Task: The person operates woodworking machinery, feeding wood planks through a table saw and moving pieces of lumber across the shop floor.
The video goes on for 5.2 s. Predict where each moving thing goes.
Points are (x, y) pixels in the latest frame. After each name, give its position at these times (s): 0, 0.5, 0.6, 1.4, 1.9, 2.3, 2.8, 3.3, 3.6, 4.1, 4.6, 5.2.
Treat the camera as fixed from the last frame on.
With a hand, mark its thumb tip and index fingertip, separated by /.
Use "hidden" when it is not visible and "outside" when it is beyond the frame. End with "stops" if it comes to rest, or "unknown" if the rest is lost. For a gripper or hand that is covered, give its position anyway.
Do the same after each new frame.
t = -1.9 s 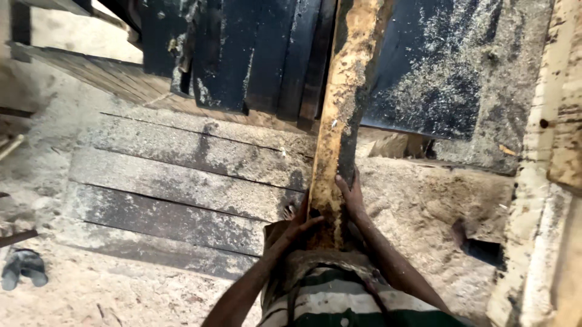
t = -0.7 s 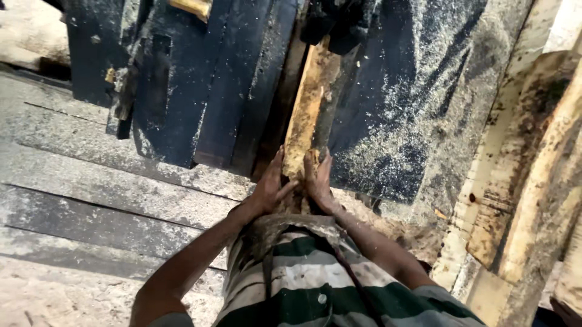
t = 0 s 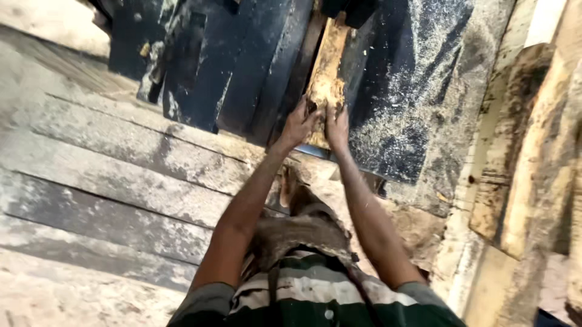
rough timber with bark: (331, 55) (339, 42) (338, 38) (350, 22) outside outside (341, 131) (314, 178) (304, 181) (312, 168) (332, 126) (321, 120)
left hand: (319, 107)/(308, 87) (309, 99)/(309, 94) (311, 88)/(311, 85) (302, 48)/(304, 43) (234, 191)/(235, 186) (252, 195)/(250, 191) (317, 221)/(304, 202) (260, 299)/(251, 271) (257, 287)/(256, 269) (277, 263)/(264, 235) (313, 189)/(304, 166) (318, 153)/(311, 132)
right hand: (331, 97)/(344, 95) (338, 106)/(348, 106) (340, 100)/(349, 101) (375, 11)/(380, 13) (399, 32)/(416, 34) (382, 80)/(403, 75) (316, 206)/(356, 186) (298, 234)/(301, 221) (291, 229)/(294, 216) (308, 204)/(313, 196) (324, 176)/(341, 166) (327, 133)/(343, 125)

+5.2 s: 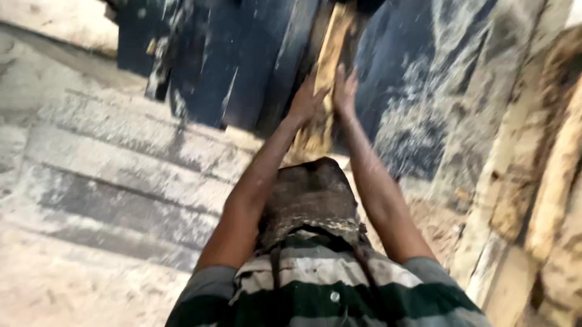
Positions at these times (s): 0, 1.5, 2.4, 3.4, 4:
rough timber with bark: (329, 59) (359, 13) (362, 51) (320, 146) (323, 102)
left hand: (325, 88)/(316, 68) (318, 64)/(319, 54) (260, 203)/(257, 196) (281, 246)/(282, 233) (300, 203)/(285, 167)
right hand: (335, 68)/(353, 61) outside (384, 78)/(404, 68) (281, 214)/(318, 190) (287, 159)/(329, 138)

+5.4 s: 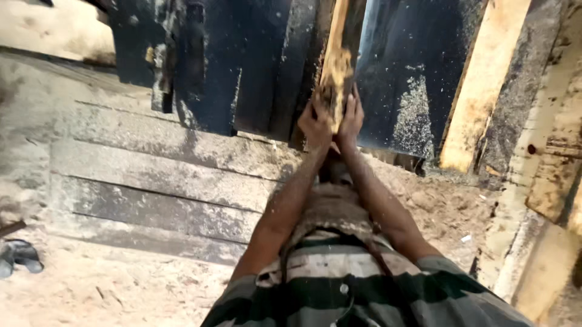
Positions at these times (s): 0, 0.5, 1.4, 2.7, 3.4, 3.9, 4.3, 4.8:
rough timber with bark: (342, 45) (352, 44) outside (396, 99) (325, 156) (326, 129) (331, 77) (330, 69)
left hand: (319, 110)/(320, 106) (329, 43)/(328, 38) (269, 230)/(272, 226) (342, 205)/(332, 190) (304, 271)/(294, 250) (311, 237)/(304, 215) (330, 172)/(315, 138) (337, 119)/(328, 91)
right hand: (352, 111)/(351, 99) (375, 43)/(374, 39) (394, 98)/(405, 83) (367, 154)/(399, 134) (299, 194)/(329, 173) (307, 153)/(338, 138) (310, 132)/(336, 124) (319, 68)/(340, 69)

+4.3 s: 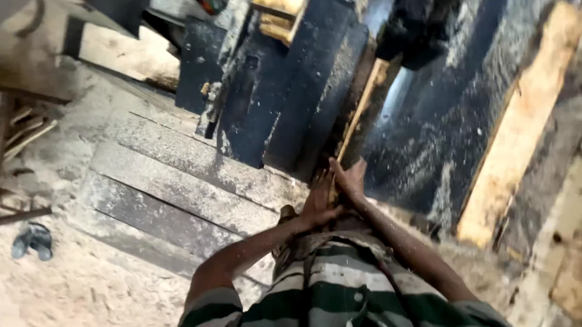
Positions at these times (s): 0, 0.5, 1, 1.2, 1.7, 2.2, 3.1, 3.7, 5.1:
rough timber with bark: (364, 118) (364, 109) (363, 122) (366, 109) (390, 86) (405, 96) (431, 113) (408, 138) (346, 124)
narrow brown wooden strip: (353, 95) (353, 95) (353, 95) (353, 95) (353, 95) (353, 95) (348, 158) (287, 92) (287, 92)
long black guide strip: (333, 100) (333, 100) (333, 100) (333, 100) (333, 100) (333, 100) (321, 123) (323, 111) (323, 111)
left hand: (347, 210)/(337, 174) (363, 158)/(358, 130) (332, 171)/(335, 166) (339, 158)/(341, 153) (367, 88)/(372, 83) (293, 186)/(290, 191) (311, 178)/(285, 173) (265, 240)/(251, 235) (306, 186)/(304, 192)
right hand: (333, 165)/(362, 160) (353, 104)/(375, 108) (356, 180)/(356, 166) (365, 164)/(366, 154) (404, 95)/(398, 84) (407, 62)/(415, 62) (344, 212)/(342, 209) (356, 186)/(408, 179) (324, 195)/(342, 181)

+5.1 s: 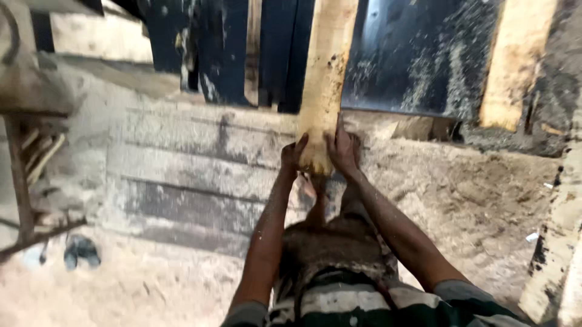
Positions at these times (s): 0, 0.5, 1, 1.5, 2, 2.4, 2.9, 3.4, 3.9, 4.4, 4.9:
rough timber with bark: (329, 64) (329, 67) (326, 27) (315, 4) outside hidden hidden hidden hidden hidden hidden
pale sawn plank: (517, 55) (517, 55) (517, 55) (517, 55) (485, 17) (374, 116) (346, 125) (350, 105) (367, 54) (367, 32) (361, 20)
left hand: (307, 143)/(307, 150) (309, 166)/(308, 172) (324, 141)/(328, 145) (301, 179)/(302, 186) (336, 155)/(335, 158) (336, 185)/(337, 182) (325, 214)/(326, 211) (332, 190)/(326, 185) (349, 135)/(333, 115) (357, 87)/(334, 60) (338, 84)/(342, 62)
right hand: (326, 145)/(341, 126) (323, 175)/(332, 154) (324, 100)/(340, 73) (324, 68)/(339, 39) (402, 97)/(447, 91) (352, 180)/(377, 165) (346, 198)/(362, 178) (350, 176)/(364, 159) (366, 118)/(383, 100) (366, 72)/(389, 46) (365, 92)/(377, 59)

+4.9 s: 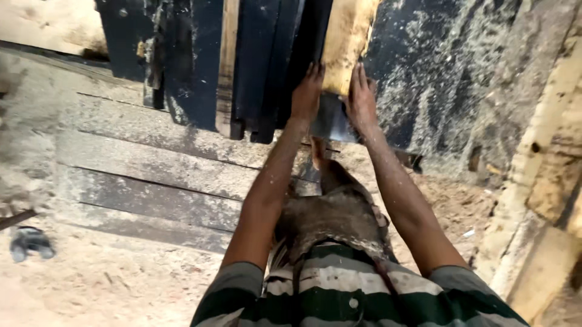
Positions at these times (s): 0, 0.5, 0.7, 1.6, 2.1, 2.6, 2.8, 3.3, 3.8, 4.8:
pale sawn plank: (347, 41) hidden hidden (322, 136) (292, 113) (287, 87) (288, 64) hidden hidden hidden
narrow brown wooden strip: (227, 64) (227, 64) (227, 64) (227, 64) (227, 64) (227, 64) (227, 64) (227, 64) (227, 64) (237, 92)
long black guide strip: (276, 73) (276, 73) (276, 73) (276, 73) (276, 73) (276, 73) (276, 73) (252, 71) (282, 152) (358, 162)
left hand: (319, 90)/(324, 68) (310, 111)/(306, 92) (290, 163)/(286, 149) (278, 219)/(281, 217) (264, 189)/(270, 192) (266, 152)/(265, 156) (273, 138)/(268, 132) (238, 145)/(241, 145) (264, 214)/(274, 214) (250, 165)/(248, 158)
right hand: (345, 101)/(360, 69) outside (390, 14)/(411, 1) (288, 186)/(329, 170) (286, 144)/(306, 128) (285, 105)/(305, 86) (281, 121)/(294, 96) (285, 115)/(291, 91) (279, 167)/(295, 154) (270, 179)/(268, 165)

